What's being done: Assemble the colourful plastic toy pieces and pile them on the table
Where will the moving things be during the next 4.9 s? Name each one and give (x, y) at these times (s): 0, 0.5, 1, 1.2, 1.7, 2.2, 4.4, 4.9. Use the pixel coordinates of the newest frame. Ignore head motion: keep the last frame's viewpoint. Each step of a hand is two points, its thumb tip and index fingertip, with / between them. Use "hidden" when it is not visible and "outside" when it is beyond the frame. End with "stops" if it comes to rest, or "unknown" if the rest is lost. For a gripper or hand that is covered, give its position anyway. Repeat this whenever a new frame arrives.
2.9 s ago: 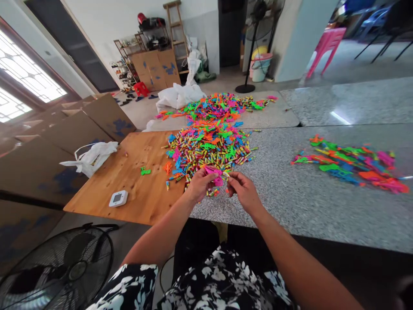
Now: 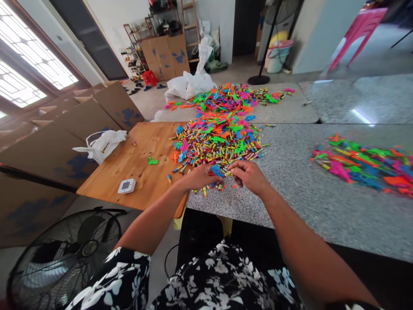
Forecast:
blue toy gun: (217, 172) (242, 184) hidden hidden hidden hidden hidden hidden
yellow striped toy dart: (229, 173) (252, 183) hidden hidden hidden hidden hidden hidden
green toy gun: (241, 170) (241, 170) (241, 170) (241, 170) (218, 166) (215, 173) hidden hidden
left hand: (223, 181)/(222, 181) (252, 194)/(250, 195) (223, 157)/(224, 156) (239, 170)/(236, 164) (224, 169)/(219, 167) (220, 165)/(219, 166) (184, 160)/(177, 156) (182, 157)/(177, 157)
right hand: (230, 171)/(228, 172) (253, 177)/(252, 181) (260, 173)/(260, 175) (244, 178)/(246, 176) (237, 172)/(241, 174) (232, 174)/(233, 176) (236, 174)/(237, 171) (242, 177)/(241, 177)

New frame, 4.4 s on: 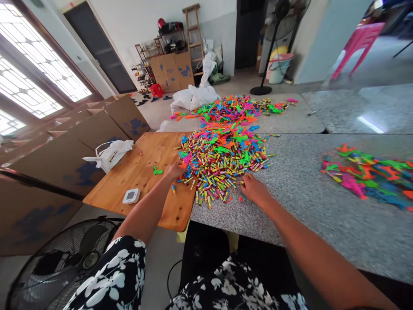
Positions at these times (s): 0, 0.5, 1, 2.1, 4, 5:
right hand: (242, 185)/(243, 182) (248, 188)/(247, 188) (249, 180)/(252, 182) (254, 183)/(252, 180) (247, 185)/(246, 186) (236, 187)/(233, 185)

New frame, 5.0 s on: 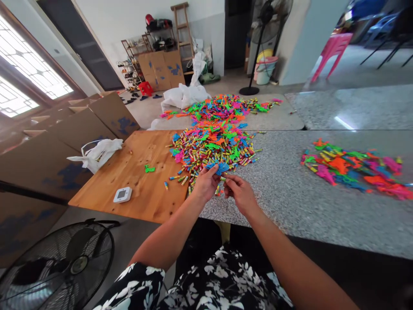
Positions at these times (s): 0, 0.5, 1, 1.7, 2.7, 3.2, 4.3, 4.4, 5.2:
blue-tipped toy dart: hidden hidden hidden hidden (232, 183) (248, 169) (234, 180) (234, 182) hidden
left hand: (220, 165)/(217, 166) (224, 166)/(221, 169) (225, 167)/(221, 170) (200, 164)/(197, 162) unknown
right hand: (225, 179)/(223, 178) (232, 177)/(229, 177) (233, 176)/(230, 178) (298, 167)/(297, 166) (235, 188)/(235, 188) (241, 173)/(243, 173) (236, 183)/(233, 179) (237, 186)/(233, 182) (247, 175)/(245, 175)

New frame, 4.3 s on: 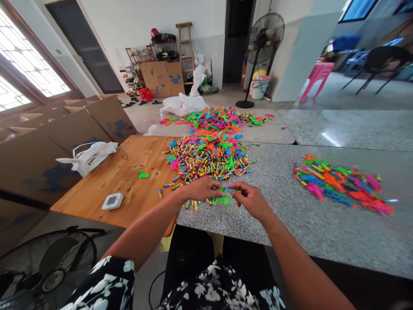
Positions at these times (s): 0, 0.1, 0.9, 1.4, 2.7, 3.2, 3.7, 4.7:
orange toy gun: hidden hidden hidden hidden (222, 194) (223, 196) (224, 203) hidden
blue-tipped toy dart: hidden hidden hidden (230, 176) (228, 188) (229, 190) (232, 199) hidden
left hand: (225, 196)/(218, 198) (225, 199)/(218, 200) (219, 155)/(214, 151) (200, 162)/(199, 164) (222, 193)/(221, 193) (223, 196)/(221, 198) (225, 200)/(224, 200) (227, 156)/(235, 145)
right hand: (231, 193)/(228, 188) (231, 196)/(228, 192) (241, 184)/(239, 184) (230, 180)/(232, 179) (230, 191)/(227, 187) (233, 193)/(228, 190) (236, 203)/(230, 198) (246, 175)/(247, 167)

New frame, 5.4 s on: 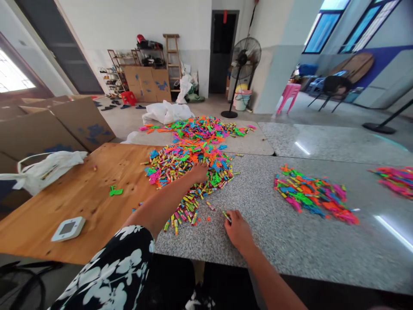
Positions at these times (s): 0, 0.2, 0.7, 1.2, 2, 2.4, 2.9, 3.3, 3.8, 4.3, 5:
green toy gun: hidden hidden hidden (198, 174) (212, 198) (213, 200) (217, 203) (231, 214) (330, 196) stops
blue-tipped toy dart: (227, 216) (227, 217) (223, 215) (231, 212) (226, 212) (228, 214) (228, 217) (243, 222) hidden hidden hidden
blue toy gun: hidden hidden hidden hidden hidden hidden hidden hidden hidden (201, 177) (201, 193)
left hand: (208, 178)/(210, 170) (204, 178)/(207, 172) (192, 180)/(195, 173) (203, 182)/(199, 181) (222, 211)/(215, 211) (223, 214)/(216, 213) (227, 218)/(221, 215) (242, 221)/(237, 222) (219, 168)/(214, 162) (203, 172)/(201, 175) (200, 189)/(201, 190)
right hand: (229, 219)/(226, 214) (229, 218)/(227, 217) (223, 215)/(221, 217) (229, 214)/(231, 212) (226, 214)/(225, 211) (228, 215)/(227, 213) (228, 217)/(228, 215) (245, 219)/(245, 220) (239, 200)/(238, 198) (222, 193)/(221, 189) (203, 212)/(203, 210)

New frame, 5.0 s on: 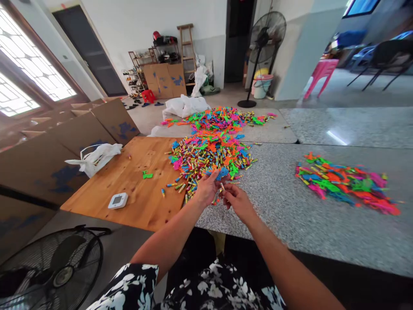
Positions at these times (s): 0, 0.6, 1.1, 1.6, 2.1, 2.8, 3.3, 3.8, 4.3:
blue toy gun: (220, 174) (228, 175) (227, 174) (227, 176) (228, 176) (239, 177) (254, 177) (308, 162) hidden
pink-tipped toy dart: (223, 187) (229, 188) (231, 185) (231, 186) (233, 185) (244, 185) (258, 185) hidden hidden
left hand: (220, 170)/(220, 172) (227, 171)/(229, 174) (227, 170)/(229, 173) (227, 170)/(230, 173) (229, 171)/(232, 175) (240, 172)/(241, 177) (257, 173)/(256, 178) (246, 160)/(243, 160) (224, 159)/(224, 155)
right hand: (222, 191)/(222, 189) (227, 191)/(228, 190) (231, 187)/(231, 186) (232, 187)/(231, 186) (234, 186)/(232, 183) (247, 186)/(244, 183) (257, 188)/(256, 185) (303, 169)/(299, 169) unknown

